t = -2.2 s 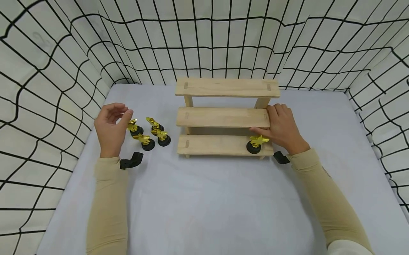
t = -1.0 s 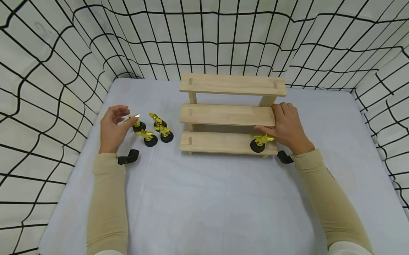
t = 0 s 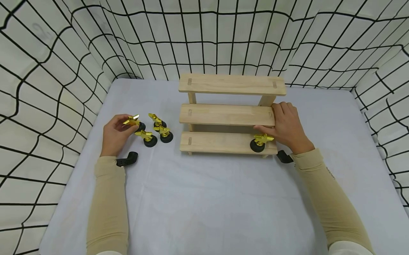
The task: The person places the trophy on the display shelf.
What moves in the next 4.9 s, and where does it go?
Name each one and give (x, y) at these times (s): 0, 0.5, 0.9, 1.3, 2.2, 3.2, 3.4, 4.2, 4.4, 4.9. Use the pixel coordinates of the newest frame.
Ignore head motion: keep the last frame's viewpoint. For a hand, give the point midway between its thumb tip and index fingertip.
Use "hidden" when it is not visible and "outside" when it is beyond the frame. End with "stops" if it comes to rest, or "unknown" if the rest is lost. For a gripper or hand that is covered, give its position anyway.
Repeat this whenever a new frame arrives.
gold star trophy with black base: (136, 123) (136, 124) (136, 124) (134, 122) (129, 122) (128, 118) (129, 118) (133, 118) (135, 117) (143, 117)
left hand: (129, 123) (131, 124) (131, 124) (129, 123) (124, 120) (122, 118) (123, 118) (127, 118) (128, 118) (136, 118)

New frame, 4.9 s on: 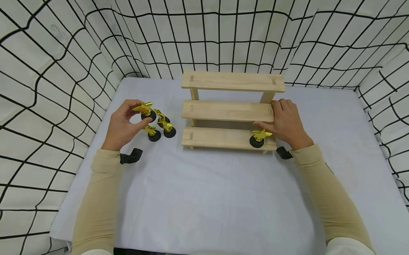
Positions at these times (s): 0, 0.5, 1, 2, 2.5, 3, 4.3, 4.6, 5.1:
gold star trophy with black base: (147, 112) (157, 114) (167, 117) (179, 126) (184, 128) (191, 131) (203, 136) stops
left hand: (141, 113) (151, 116) (160, 119) (173, 127) (178, 129) (185, 132) (196, 136) stops

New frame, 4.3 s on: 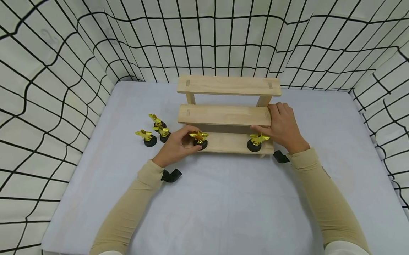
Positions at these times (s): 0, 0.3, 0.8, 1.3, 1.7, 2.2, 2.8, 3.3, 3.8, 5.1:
left hand: (193, 140) (194, 140) (194, 140) (186, 137) (175, 132) (157, 125) (140, 122) (137, 125) (138, 130) (144, 138)

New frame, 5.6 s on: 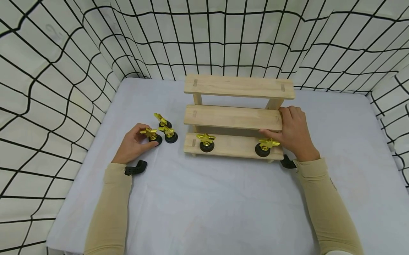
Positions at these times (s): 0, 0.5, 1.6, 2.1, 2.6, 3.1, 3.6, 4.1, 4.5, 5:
gold star trophy with black base: (153, 136) (152, 136) (145, 130) (148, 127) (151, 125) (154, 117) (167, 118) (179, 119) (188, 117) (201, 117)
left hand: (149, 137) (147, 135) (141, 126) (141, 124) (142, 122) (140, 115) (147, 113) (154, 112) (162, 110) (171, 109)

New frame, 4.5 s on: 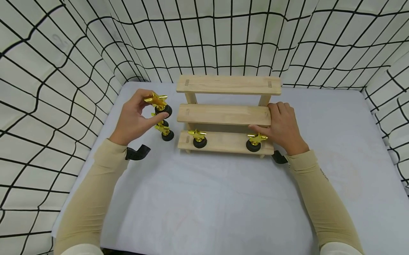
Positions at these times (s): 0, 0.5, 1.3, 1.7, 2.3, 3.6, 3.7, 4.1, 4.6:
gold star trophy with black base: (160, 106) (168, 104) (184, 103) (195, 103) (207, 105) (232, 100) (233, 100) (241, 100) (251, 103)
left hand: (155, 108) (163, 106) (179, 104) (189, 104) (203, 106) (229, 101) (231, 101) (237, 101) (248, 104)

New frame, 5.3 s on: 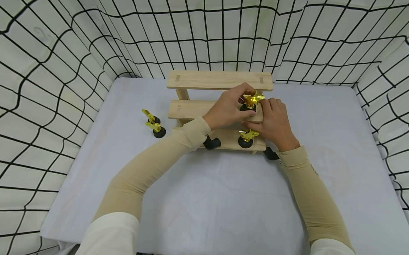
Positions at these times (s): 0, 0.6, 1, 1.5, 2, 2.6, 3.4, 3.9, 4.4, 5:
left hand: (247, 105) (249, 107) (249, 107) (248, 107) (237, 104) (222, 96) (192, 86) (165, 81) (148, 87) (138, 100)

